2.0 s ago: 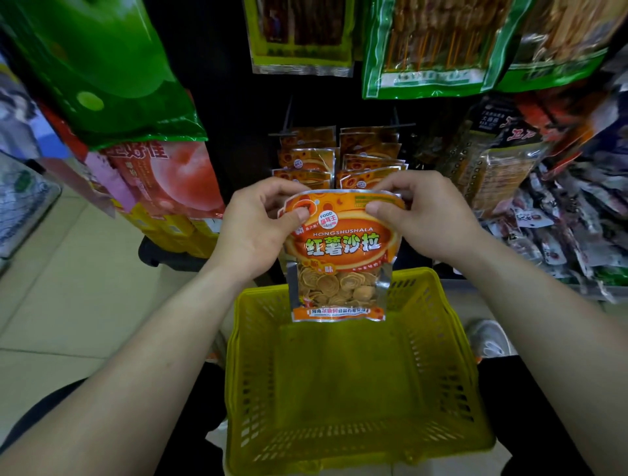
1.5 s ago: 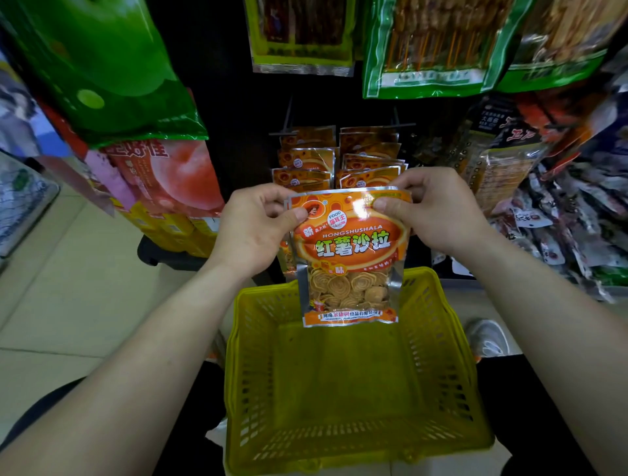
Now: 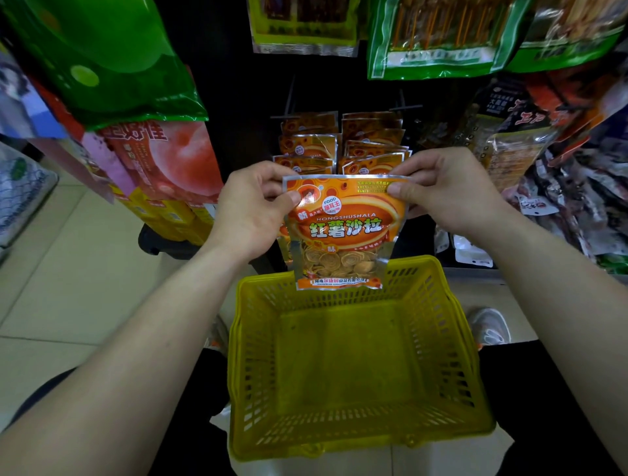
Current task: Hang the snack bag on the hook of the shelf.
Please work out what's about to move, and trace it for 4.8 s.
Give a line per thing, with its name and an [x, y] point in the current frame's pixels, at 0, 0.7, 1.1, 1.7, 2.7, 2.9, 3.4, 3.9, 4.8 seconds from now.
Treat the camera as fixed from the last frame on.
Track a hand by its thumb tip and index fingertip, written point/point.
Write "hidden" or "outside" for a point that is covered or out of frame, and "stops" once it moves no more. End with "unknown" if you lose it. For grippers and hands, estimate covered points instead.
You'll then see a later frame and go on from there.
orange snack bag: [342, 233] [349, 252] [383, 238] [379, 218] [372, 229] [367, 232] [373, 231] [378, 219] [379, 225]
orange snack bag: hidden [364, 192] [364, 192] [364, 192] [364, 192] [364, 192] [364, 192] [364, 192] [378, 184]
left hand: [298, 187]/[296, 173] [331, 215]/[339, 206] [333, 218]/[329, 202] [339, 251]/[342, 249] [356, 248]/[359, 236] [351, 248]/[354, 237] [358, 246]/[352, 227] [372, 239]/[363, 215] [366, 201]/[361, 185]
right hand: [388, 186]/[390, 177] [360, 235]/[367, 230] [395, 203]/[391, 187] [383, 193]/[381, 180] [378, 212]/[378, 202] [380, 220]/[384, 195] [396, 240]/[430, 216] [384, 235]/[400, 217] [397, 185]/[404, 171]

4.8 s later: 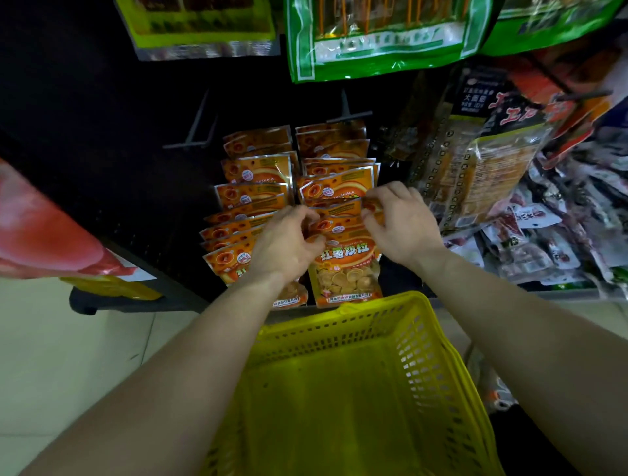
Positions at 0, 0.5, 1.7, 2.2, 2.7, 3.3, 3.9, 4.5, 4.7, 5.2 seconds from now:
left hand: [327, 235]/[318, 215] [320, 224]/[316, 223] [321, 204]/[327, 197] [318, 199]/[323, 197] [297, 199]/[306, 197] [317, 205]/[317, 202] [313, 200]/[315, 200] [310, 193]/[307, 180] [313, 193]/[306, 177] [314, 164]/[320, 163]
right hand: [363, 212]/[370, 191] [353, 204]/[347, 203] [364, 207]/[356, 208] [375, 204]/[371, 209] [380, 203]/[375, 205] [370, 202]/[366, 197] [343, 251]/[339, 201] [348, 249]/[344, 195] [336, 252]/[343, 188] [356, 174]/[349, 161]

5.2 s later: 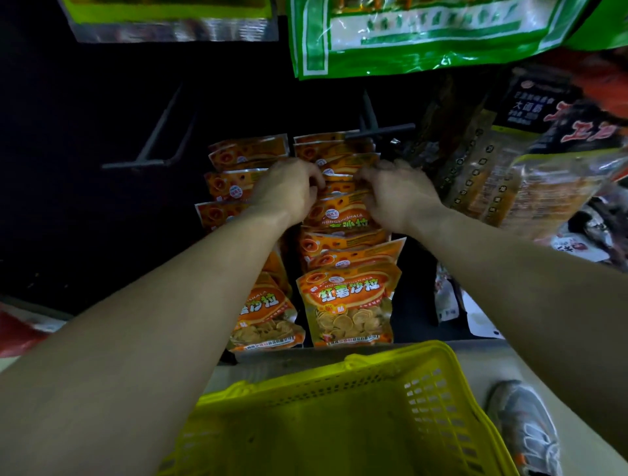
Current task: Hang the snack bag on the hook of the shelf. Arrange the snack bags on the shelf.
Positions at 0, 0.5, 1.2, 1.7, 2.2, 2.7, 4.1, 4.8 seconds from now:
orange snack bag: [218, 214] [218, 214] [218, 214] [218, 214] [218, 214] [218, 214] [218, 214] [241, 238]
orange snack bag: [263, 314] [263, 314] [263, 314] [263, 314] [263, 314] [263, 314] [253, 315] [244, 318]
left hand: [315, 182]/[323, 180] [325, 192]/[330, 190] [321, 183]/[325, 183] [319, 178]/[323, 175] [320, 163]/[320, 157] [317, 154]/[314, 137] [252, 294]/[223, 224] [238, 202]/[239, 187]
right hand: [366, 195]/[357, 178] [359, 195]/[359, 194] [368, 195]/[369, 200] [355, 178]/[363, 159] [345, 177]/[353, 143] [340, 173]/[347, 144] [264, 293]/[266, 220] [267, 213]/[266, 220]

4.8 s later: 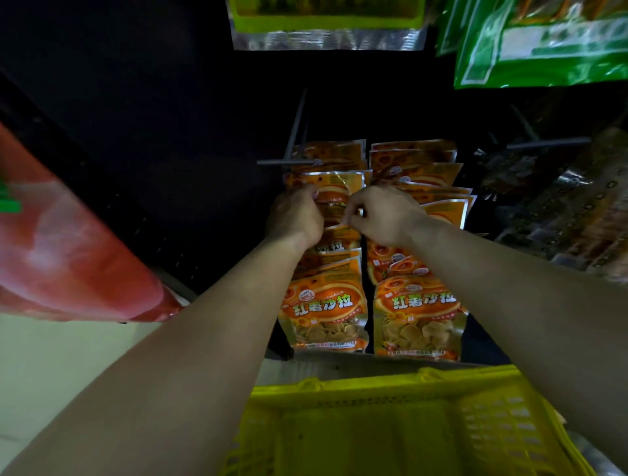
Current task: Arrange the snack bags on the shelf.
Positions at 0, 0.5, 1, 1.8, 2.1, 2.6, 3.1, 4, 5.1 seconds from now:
orange snack bag: [334, 238] [328, 248] [322, 244] stops
left hand: [319, 203]/[319, 188] [322, 210]/[322, 210] [330, 195]/[325, 166] [322, 178]/[326, 175] [322, 176]/[324, 177] [322, 170]/[323, 169] [330, 172]/[328, 155] [321, 358]/[319, 319] [354, 351]/[356, 313]
right hand: [348, 216]/[345, 222] [352, 228]/[359, 223] [364, 198]/[363, 160] [369, 179]/[361, 159] [373, 170]/[363, 168] [373, 163]/[363, 164] [380, 161]/[371, 155] [347, 348]/[335, 301] [413, 349]/[405, 319]

